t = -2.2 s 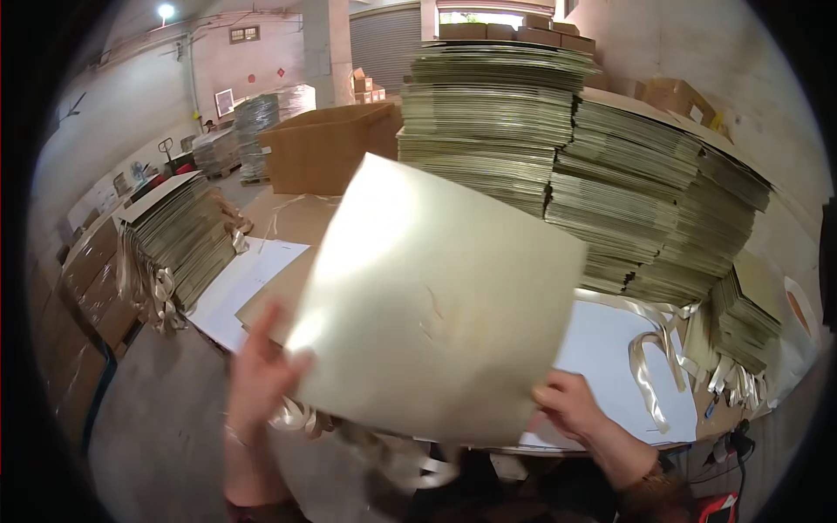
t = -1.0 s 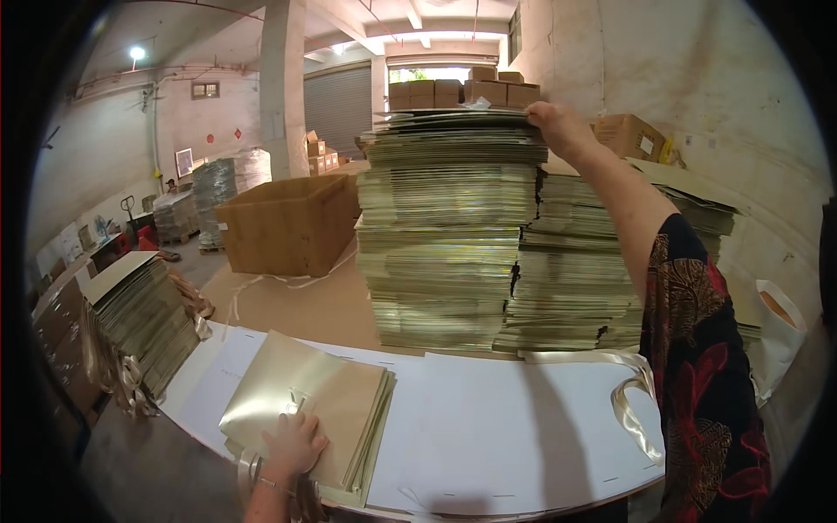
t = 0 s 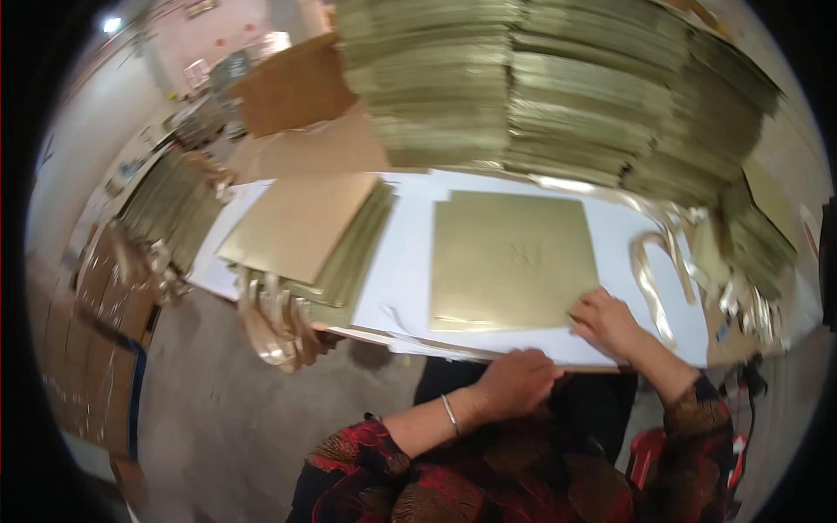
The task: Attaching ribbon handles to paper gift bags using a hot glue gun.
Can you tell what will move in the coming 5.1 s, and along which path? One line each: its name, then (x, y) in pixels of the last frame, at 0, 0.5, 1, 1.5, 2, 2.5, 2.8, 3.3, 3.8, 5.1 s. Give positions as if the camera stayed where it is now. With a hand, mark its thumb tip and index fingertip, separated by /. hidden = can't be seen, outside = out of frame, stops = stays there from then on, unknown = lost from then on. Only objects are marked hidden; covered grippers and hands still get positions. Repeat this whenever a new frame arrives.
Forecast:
gold paper gift bag: (515, 258) (543, 246) (532, 261) (513, 246) (522, 232) (526, 232) (523, 233) (527, 236) (536, 232) (511, 226)
flat gold paper gift bag: (505, 267) (514, 295) stops
champagne satin ribbon: (642, 246) (642, 246) (642, 246) (642, 246) (640, 239) (635, 240) (646, 243) (638, 294) (633, 319) (576, 419)
left hand: (549, 384)/(553, 377) (566, 333)/(568, 302) (529, 286)/(526, 279) (488, 334)/(496, 291) (492, 295)/(498, 261) (501, 302)/(502, 268) (496, 297)/(495, 265) (514, 304)/(512, 278) (526, 289)/(521, 280) (495, 285)/(501, 269)
right hand: (577, 333)/(576, 316) (603, 285)/(606, 276) (535, 315)/(537, 309) (573, 271)/(569, 265) (662, 326)/(670, 322) (674, 302)/(672, 305) (663, 297)/(660, 297) (526, 352)/(523, 344) (537, 314)/(528, 319) (592, 452)/(598, 445)

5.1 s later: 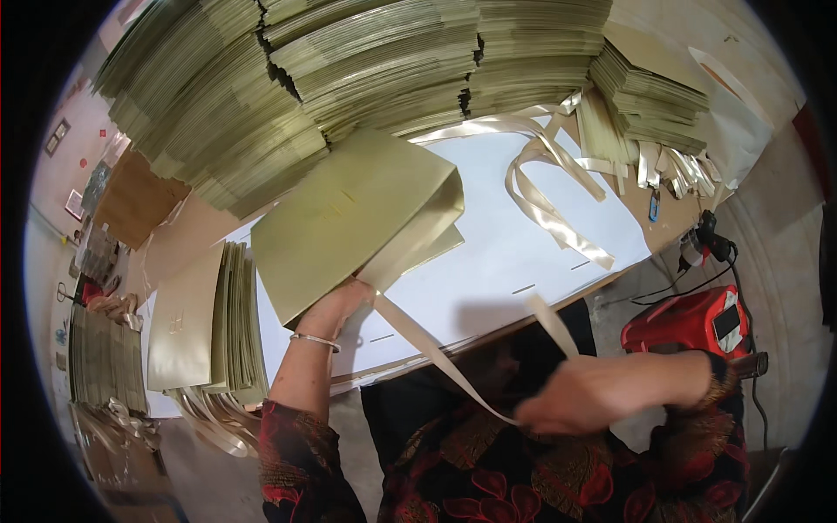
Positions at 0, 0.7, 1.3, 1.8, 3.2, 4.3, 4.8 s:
champagne satin ribbon: (497, 414) (480, 358) (452, 383) (454, 382) (451, 384) (459, 394) (467, 391)
left hand: (371, 291)/(370, 272) (385, 261)/(374, 230) (416, 248)/(413, 236) (422, 247)/(417, 239) (362, 354)/(370, 336) (416, 285)/(422, 270) (420, 274)/(412, 258)
right hand: (542, 430)/(548, 416) (511, 248)/(496, 242) (437, 266)/(441, 277) (436, 270)/(435, 272) (475, 225)/(481, 226) (709, 237)/(716, 237) (714, 255)/(711, 256)

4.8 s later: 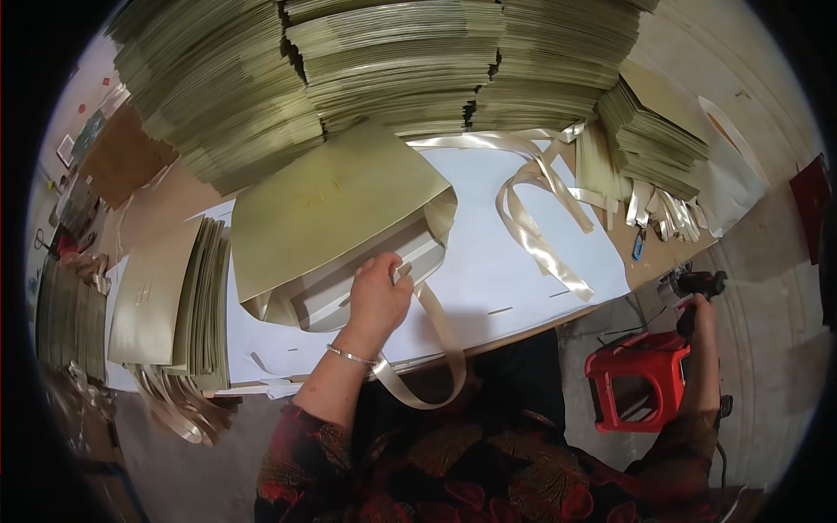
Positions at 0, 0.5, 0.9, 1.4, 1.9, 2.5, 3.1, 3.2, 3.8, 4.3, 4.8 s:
black and red hot glue gun: (697, 288) (502, 273) (476, 279) (481, 276) (429, 301) (416, 291) (388, 296) (372, 296) (413, 273) (434, 280) (662, 246)
left hand: (401, 279)/(395, 262) (390, 267)/(391, 265) (392, 275)/(398, 272) (372, 301)/(379, 283) (353, 354)/(356, 341) (353, 357)/(356, 346) (355, 359)/(359, 348) (355, 358)/(360, 347) (355, 360)/(360, 349) (353, 360)/(357, 352) (315, 322)/(319, 313)
right hand: (692, 301)/(688, 302) (507, 324)/(501, 301) (479, 328)/(478, 309) (485, 322)/(484, 302) (442, 351)/(438, 332) (436, 340)/(436, 327) (412, 352)/(404, 322) (392, 347)/(386, 318) (416, 326)/(420, 288) (469, 319)/(458, 264) (648, 288)/(658, 251)

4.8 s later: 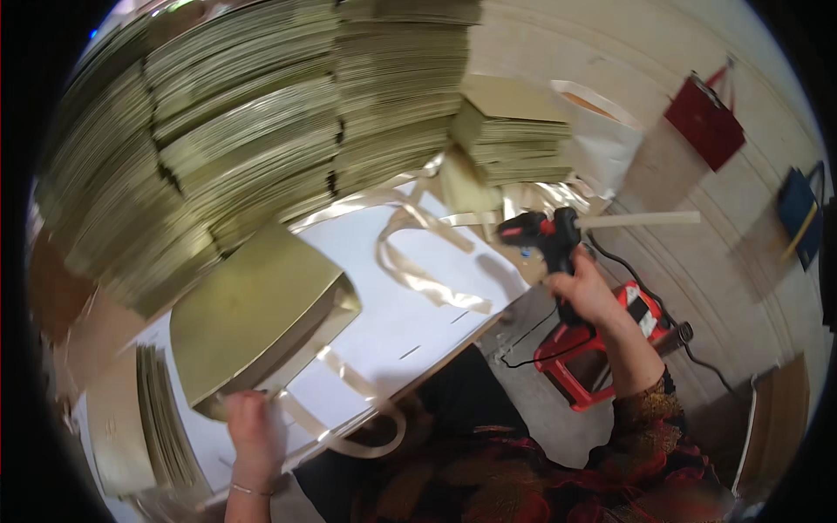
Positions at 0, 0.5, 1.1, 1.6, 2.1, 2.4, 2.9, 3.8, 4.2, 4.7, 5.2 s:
gold paper gift bag: (262, 320) (266, 311) (257, 312) (256, 321) (271, 325) (266, 332) (248, 337) (139, 317) (234, 297) (260, 313) (269, 312)
champagne satin ribbon: (377, 450) (378, 454) (380, 457) (368, 452) (367, 448) (363, 454) (358, 458) hidden (232, 223) (244, 241) (251, 234)
champagne satin ribbon: hidden hidden (392, 246) (392, 246) (392, 246) (392, 246) (393, 246) (369, 241) (392, 233) (411, 303) (421, 317)
black and red hot glue gun: (549, 238) (597, 254) (591, 259) stops
left hand: (264, 409)/(264, 400) (294, 389)/(280, 358) (309, 308)/(305, 299) (331, 335)/(332, 325) (338, 390)/(316, 353) (308, 462)/(253, 413) (312, 343)/(294, 330) (147, 427)/(141, 386) (223, 372)/(232, 340) (285, 379)/(272, 356) (291, 362)/(283, 353)
right hand: (549, 281)/(548, 244) (590, 258)/(601, 245) (352, 307)/(360, 306) (371, 313)/(374, 311) (369, 303)/(368, 300) (370, 307)/(370, 305) (468, 303)/(477, 287) (401, 253)/(389, 255) (360, 304)/(356, 298) (306, 434)/(300, 424) (309, 383)/(312, 393)

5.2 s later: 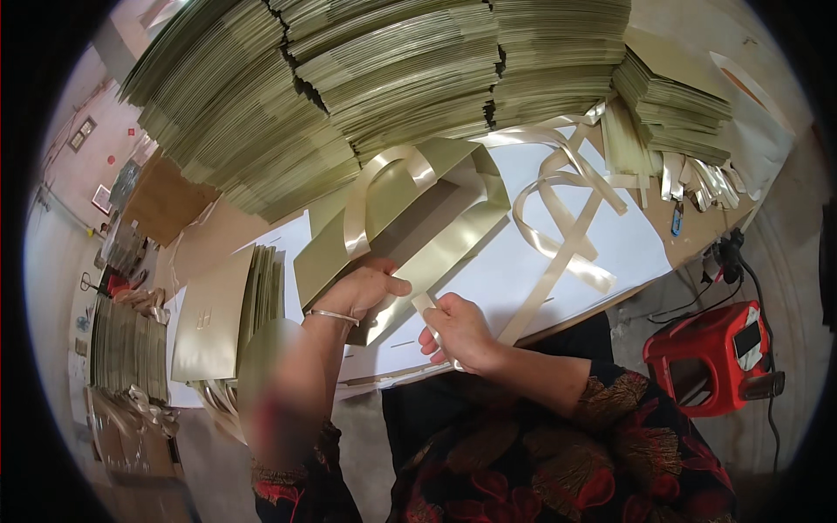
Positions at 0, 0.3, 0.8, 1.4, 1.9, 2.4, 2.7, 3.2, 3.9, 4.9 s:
gold paper gift bag: (399, 233) (400, 234) (404, 238) (381, 243) (371, 245) (380, 241) (380, 241) (382, 241) (370, 244) (380, 252)
champagne satin ribbon: (390, 154) (390, 153) (391, 155) (367, 175) (360, 180) (369, 167) (369, 167) (372, 170) (370, 175) (393, 177)
champagne satin ribbon: (556, 268) (551, 273) (546, 278) (564, 371) (454, 398) (457, 398) (453, 388) (454, 392) (450, 401) (439, 390)
left hand: (411, 286)/(405, 276) (412, 291)/(411, 279) (406, 301)/(402, 284) (380, 309)/(372, 294) (411, 271)/(405, 243) (434, 264)/(432, 259) (434, 266)/(428, 266) (439, 268)/(434, 259) (363, 307)/(358, 297) (367, 373)/(375, 357)
right hand: (425, 311)/(425, 321) (421, 314)/(424, 325) (417, 330)/(419, 341) (759, 418)/(760, 400) (478, 293)/(473, 285) (450, 281)/(463, 290) (443, 281)/(453, 291) (444, 292)/(449, 285) (436, 263)/(434, 242) (486, 304)/(491, 302)

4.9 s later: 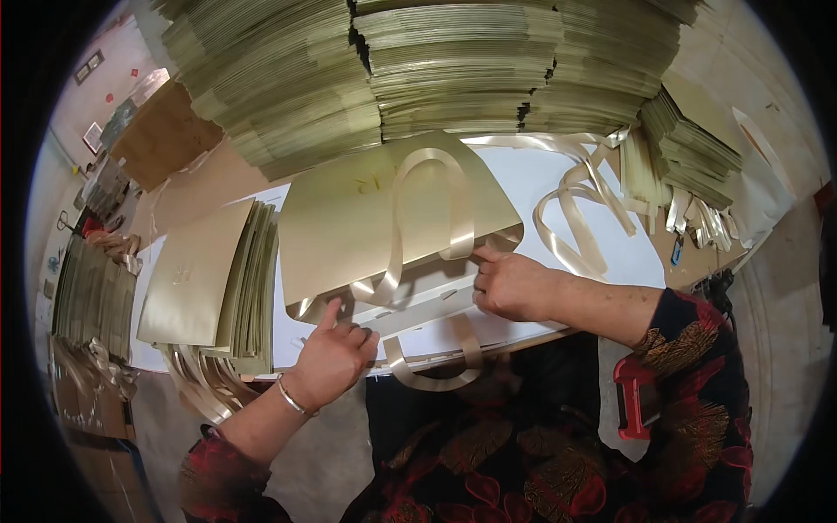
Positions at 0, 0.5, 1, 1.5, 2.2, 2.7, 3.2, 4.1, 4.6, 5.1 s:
champagne satin ribbon: (426, 154) (429, 152) (410, 160) (373, 143) (370, 150) (364, 149) (366, 151) (362, 154) (382, 151) (380, 152)
champagne satin ribbon: (437, 383) (435, 394) (445, 393) (456, 390) (440, 389) (440, 389) (443, 389) stops
black and red hot glue gun: (718, 288) (718, 288) (718, 288) (718, 288) (719, 295) (731, 282) (529, 289) (521, 288) (485, 306) (477, 305)
left hand: (362, 356)/(373, 340) (436, 296)/(442, 269) (447, 304)/(449, 287) (465, 306)/(463, 291) (436, 294)/(443, 272) (439, 276)/(439, 275) (436, 267)/(435, 270) (435, 304)/(443, 296) (378, 351)/(389, 335) (380, 354)/(391, 336)
right hand: (496, 300)/(501, 299) (481, 288)/(482, 277) (425, 160)/(420, 176) (382, 145)/(375, 147) (712, 306)/(712, 311) (718, 301)/(724, 280) (537, 359)/(527, 313) (534, 347)/(523, 308) (507, 369)/(491, 332) (499, 370)/(481, 335)

